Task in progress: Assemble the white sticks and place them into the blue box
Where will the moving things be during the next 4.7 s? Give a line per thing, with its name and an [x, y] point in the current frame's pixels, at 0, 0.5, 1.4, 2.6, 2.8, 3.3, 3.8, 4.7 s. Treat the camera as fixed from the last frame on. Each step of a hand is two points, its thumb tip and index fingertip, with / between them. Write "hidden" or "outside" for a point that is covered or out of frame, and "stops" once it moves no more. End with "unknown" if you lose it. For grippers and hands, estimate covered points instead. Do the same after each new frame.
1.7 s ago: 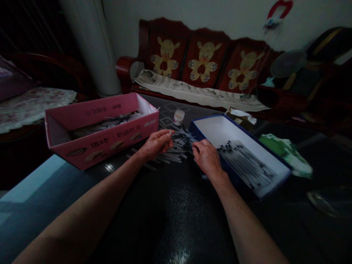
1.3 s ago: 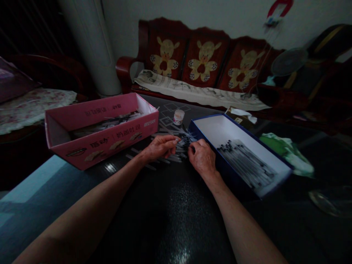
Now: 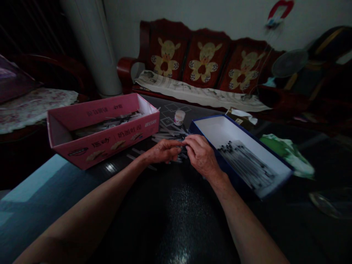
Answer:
left hand: [182, 151]/[187, 148] [180, 144]/[185, 141] [182, 149]/[184, 147] [183, 154]/[180, 158] [184, 155]/[181, 158] [185, 155]/[182, 157] [184, 155]/[182, 157] [183, 151]/[182, 144]
right hand: [189, 147]/[182, 144] [190, 155]/[184, 154] [187, 146]/[185, 142] [185, 150]/[182, 149] [185, 148]/[185, 155] [185, 148]/[185, 154] [185, 147]/[185, 156] [190, 141]/[192, 153]

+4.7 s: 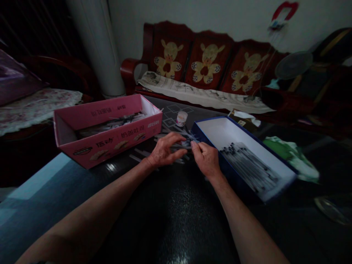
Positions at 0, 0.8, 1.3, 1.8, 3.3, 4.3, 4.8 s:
white translucent pen barrel: [181, 146] [170, 136] [176, 143] [180, 146] [184, 148] [218, 137] [253, 168]
left hand: [186, 152]/[185, 145] [176, 133]/[179, 131] [181, 146]/[184, 140] [181, 148]/[187, 144] [183, 151]/[182, 155] [176, 142]/[177, 127] [167, 135]/[171, 128]
right hand: [193, 142]/[194, 155] [188, 155]/[188, 156] [190, 151]/[190, 150] [195, 143]/[192, 141] [188, 146]/[188, 145] [221, 140]/[218, 137] [248, 165]/[247, 163]

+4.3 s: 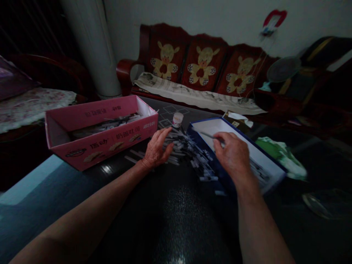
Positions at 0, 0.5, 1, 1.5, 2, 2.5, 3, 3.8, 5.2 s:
white translucent pen barrel: [212, 137] [245, 168] hidden hidden hidden hidden hidden hidden hidden
white translucent pen barrel: hidden hidden hidden [163, 161] [166, 141] [170, 142] [169, 143] [169, 143] [173, 145]
left hand: [172, 143]/[172, 128] [162, 136]/[167, 129] [156, 131]/[159, 125] [159, 132]/[162, 125] [165, 131]/[167, 135] [174, 142]/[180, 137] [174, 143]/[175, 138] [174, 144]/[175, 140] [176, 146]/[179, 141]
right hand: [215, 141]/[212, 138] [241, 164]/[240, 163] [166, 162]/[163, 162] [163, 164]/[163, 166] [172, 153]/[171, 155] [191, 154]/[187, 154] [190, 152]/[191, 153] [194, 148]/[191, 146] [187, 148]/[182, 147]

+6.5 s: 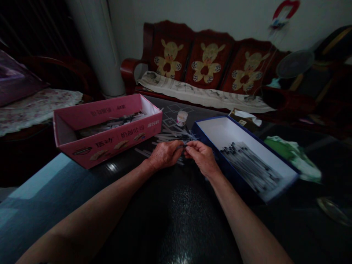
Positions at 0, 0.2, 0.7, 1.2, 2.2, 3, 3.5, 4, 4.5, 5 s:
white translucent pen barrel: [181, 147] [181, 147] [182, 146] [183, 146] [183, 147] [183, 147] [183, 147] [178, 132] [171, 135] [176, 139]
left hand: [182, 149]/[183, 146] [182, 150]/[184, 149] [180, 149]/[181, 147] [182, 149]/[184, 148] [183, 150]/[184, 148] [183, 150]/[184, 148] [183, 150]/[183, 150] [177, 136]/[177, 137] [173, 135]/[175, 129] [179, 139]/[183, 135]
right hand: [186, 147]/[187, 145] [185, 149]/[186, 146] [186, 149]/[185, 146] [190, 144]/[189, 153] [189, 147]/[188, 153] [187, 149]/[187, 152] [186, 147]/[187, 156] [193, 138]/[188, 148] [188, 150]/[181, 144] [191, 145]/[189, 140]

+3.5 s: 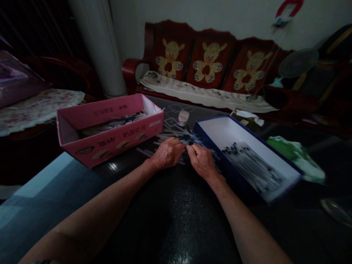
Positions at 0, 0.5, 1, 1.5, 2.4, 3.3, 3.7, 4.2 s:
white translucent pen barrel: [184, 147] [179, 132] [172, 135] [177, 138] [184, 146] [186, 148] [189, 144] [191, 146]
translucent pen cap: hidden hidden hidden [192, 139] [192, 140] [195, 144] [201, 140] hidden
left hand: [185, 149]/[185, 150] [178, 136]/[178, 137] [174, 134]/[177, 129] [181, 139]/[184, 135] [186, 148]/[187, 153] [186, 150]/[182, 156] [185, 149]/[185, 150] [181, 141]/[179, 133]
right hand: [188, 146]/[189, 156] [195, 138]/[190, 148] [189, 149]/[182, 144] [192, 145]/[190, 140] [193, 141]/[192, 136] [191, 144]/[190, 145] [194, 142]/[196, 140] [192, 149]/[191, 145]

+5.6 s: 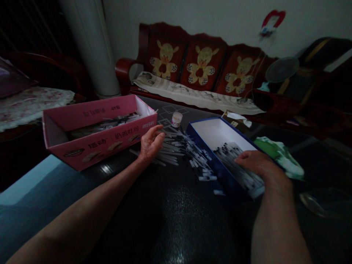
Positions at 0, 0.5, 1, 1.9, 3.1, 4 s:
white translucent pen barrel: hidden [160, 159] [172, 148] [164, 139] [173, 146] [177, 143]
left hand: [164, 133]/[163, 127] [154, 129]/[155, 124] [158, 130]/[159, 135] [170, 136]/[172, 132] [177, 151]/[181, 147] [180, 146]/[181, 142]
right hand: [237, 158]/[237, 161] [160, 165]/[158, 165] [179, 154]/[178, 154] [192, 149]/[190, 149] [186, 148]/[181, 147] [191, 147]/[183, 144]

